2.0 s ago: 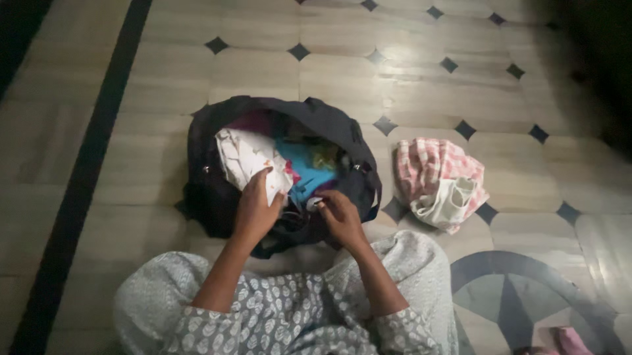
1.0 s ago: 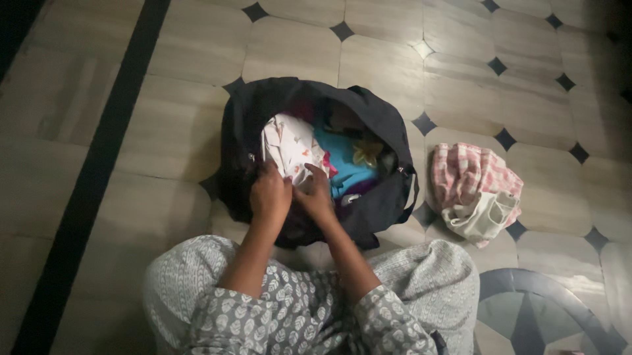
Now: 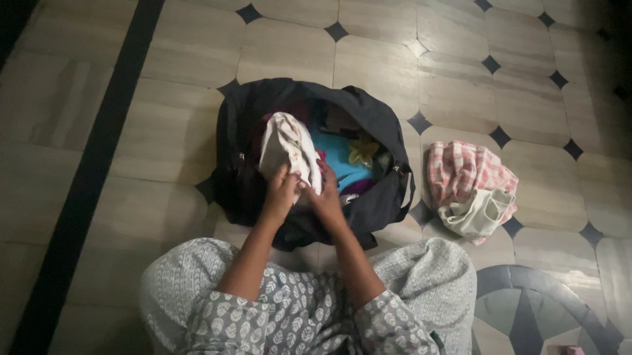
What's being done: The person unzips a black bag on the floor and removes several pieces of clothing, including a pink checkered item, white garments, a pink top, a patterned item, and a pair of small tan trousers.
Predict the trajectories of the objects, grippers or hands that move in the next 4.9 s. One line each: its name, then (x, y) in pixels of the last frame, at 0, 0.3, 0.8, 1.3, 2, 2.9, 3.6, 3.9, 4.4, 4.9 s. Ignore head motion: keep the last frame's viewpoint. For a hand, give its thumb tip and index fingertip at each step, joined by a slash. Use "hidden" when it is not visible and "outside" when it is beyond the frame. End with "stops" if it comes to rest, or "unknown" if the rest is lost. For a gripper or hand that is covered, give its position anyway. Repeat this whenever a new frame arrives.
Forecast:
white garment with orange print: (290, 151) (297, 161) (303, 168) (335, 166) (309, 163) (336, 189) (376, 193) (429, 191) (490, 205) (521, 181)
left hand: (298, 173)/(301, 170) (284, 174)/(296, 163) (279, 166)/(292, 159) (302, 173)/(273, 143) (292, 173)/(304, 167) (309, 191)/(325, 187) (337, 196)/(341, 188) (400, 212)/(392, 181) (462, 219)/(448, 190) (468, 206)/(470, 176)
right hand: (302, 184)/(321, 162) (309, 186)/(327, 158) (325, 182)/(335, 164) (359, 182)/(369, 166) (310, 218)/(321, 189) (356, 201)/(373, 175) (388, 204)/(395, 183) (432, 205)/(435, 188) (481, 227)/(488, 221) (483, 209)/(510, 201)

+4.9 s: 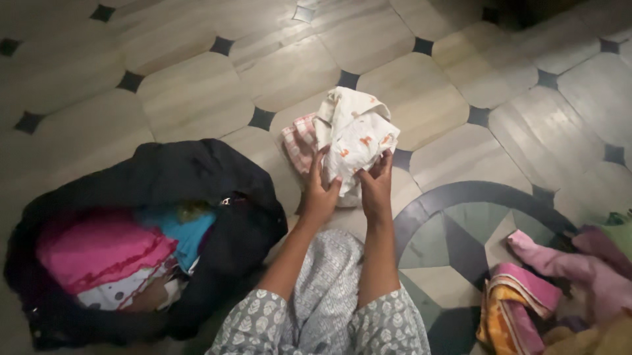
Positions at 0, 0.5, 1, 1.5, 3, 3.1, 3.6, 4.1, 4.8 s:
left hand: (340, 178)/(323, 150) (331, 176)/(328, 155) (333, 175)/(328, 155) (334, 176)/(328, 162) (281, 220)/(272, 206) (263, 224)/(252, 211) (172, 264)/(156, 249) (137, 272)/(120, 260) (108, 278)/(91, 268)
right hand: (357, 171)/(382, 143) (350, 173)/(370, 158) (353, 172)/(373, 157) (358, 168)/(376, 155) (310, 180)/(314, 165) (297, 185)/(302, 170) (248, 215)/(249, 199) (205, 235)/(206, 219) (146, 247)/(143, 231)

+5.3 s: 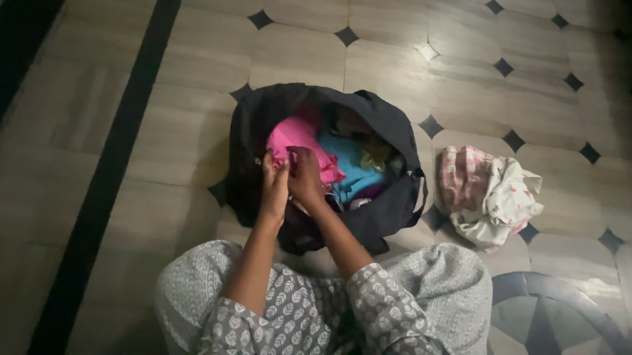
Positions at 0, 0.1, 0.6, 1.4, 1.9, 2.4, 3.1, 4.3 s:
bright pink top: (299, 144) (301, 144) (300, 143) (303, 142) (300, 154) (299, 159) (317, 181) (339, 196)
left hand: (285, 162)/(273, 149) (281, 162)/(275, 150) (282, 163)/(280, 154) (292, 163)/(294, 159) (291, 162)/(287, 152) (287, 164)/(296, 162) (298, 177)/(313, 173) (308, 190)/(309, 180)
right hand: (283, 169)/(290, 147) (282, 169)/(291, 148) (292, 163)/(295, 153) (309, 178)/(312, 171) (307, 201)/(308, 192) (309, 211)/(311, 205) (345, 185)/(360, 163) (368, 191)/(352, 186)

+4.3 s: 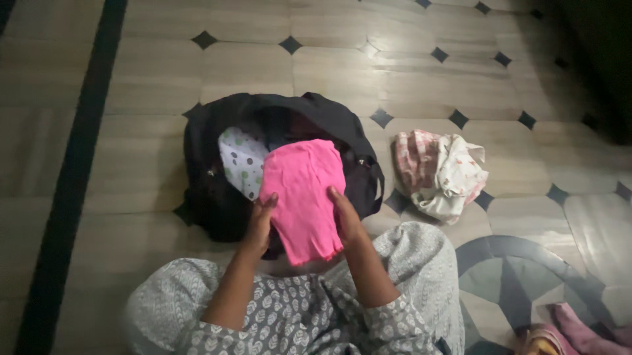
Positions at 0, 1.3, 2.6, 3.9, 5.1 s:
bright pink top: (304, 199) (458, 191) (466, 193) (487, 188) (473, 212)
left hand: (274, 198)/(275, 188) (412, 187)/(413, 170) (439, 205)/(436, 199) (455, 211)/(446, 197) (328, 193)/(321, 175)
right hand: (331, 190)/(316, 188) (477, 200)/(472, 188) (428, 214)/(443, 198) (451, 204)/(464, 193) (358, 199)/(361, 182)

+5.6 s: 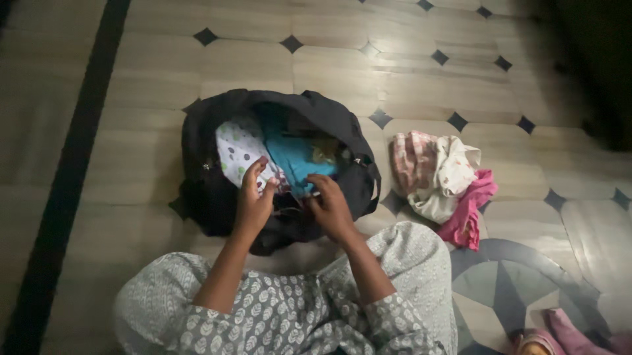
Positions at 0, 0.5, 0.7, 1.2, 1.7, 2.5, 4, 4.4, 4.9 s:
white polka-dot garment: (243, 153) (243, 153) (250, 158) (251, 157) (252, 151) (253, 153) (261, 194) (280, 198) (297, 208)
left hand: (274, 180)/(264, 159) (262, 177)/(249, 163) (262, 177)/(246, 165) (258, 178)/(244, 168) (266, 179)/(262, 171) (258, 176)/(247, 165) (265, 193)/(283, 188) (274, 197)/(295, 192) (281, 203)/(306, 202)
right hand: (309, 197)/(307, 180) (267, 197)/(262, 178) (264, 200)/(262, 181) (265, 201)/(265, 180) (258, 203)/(264, 168) (271, 184)/(272, 181) (289, 217)/(286, 215) (316, 198)/(327, 179) (325, 197)/(330, 184)

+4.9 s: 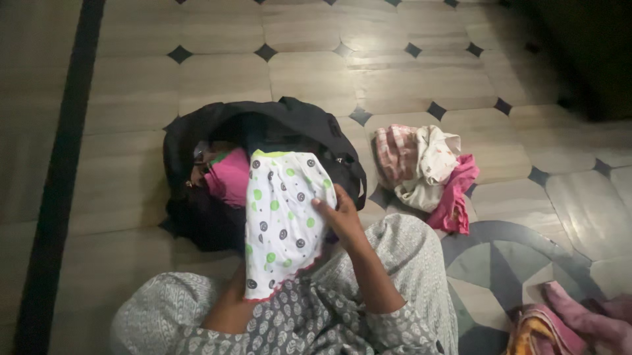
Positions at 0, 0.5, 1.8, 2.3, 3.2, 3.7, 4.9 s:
white polka-dot garment: (286, 217) (324, 204) (482, 199) (456, 202) (462, 190) (465, 203) (465, 203)
left hand: (272, 213)/(297, 210) (280, 201)/(300, 196) (461, 200)/(455, 177) (444, 200)/(441, 181) (439, 199)/(437, 182) (422, 205)/(417, 188) (290, 211)/(284, 192)
right hand: (313, 202)/(318, 189) (359, 193)/(362, 179) (503, 216)/(514, 211) (449, 220)/(467, 216) (455, 205)/(470, 199) (431, 198)/(446, 186) (317, 206)/(321, 187)

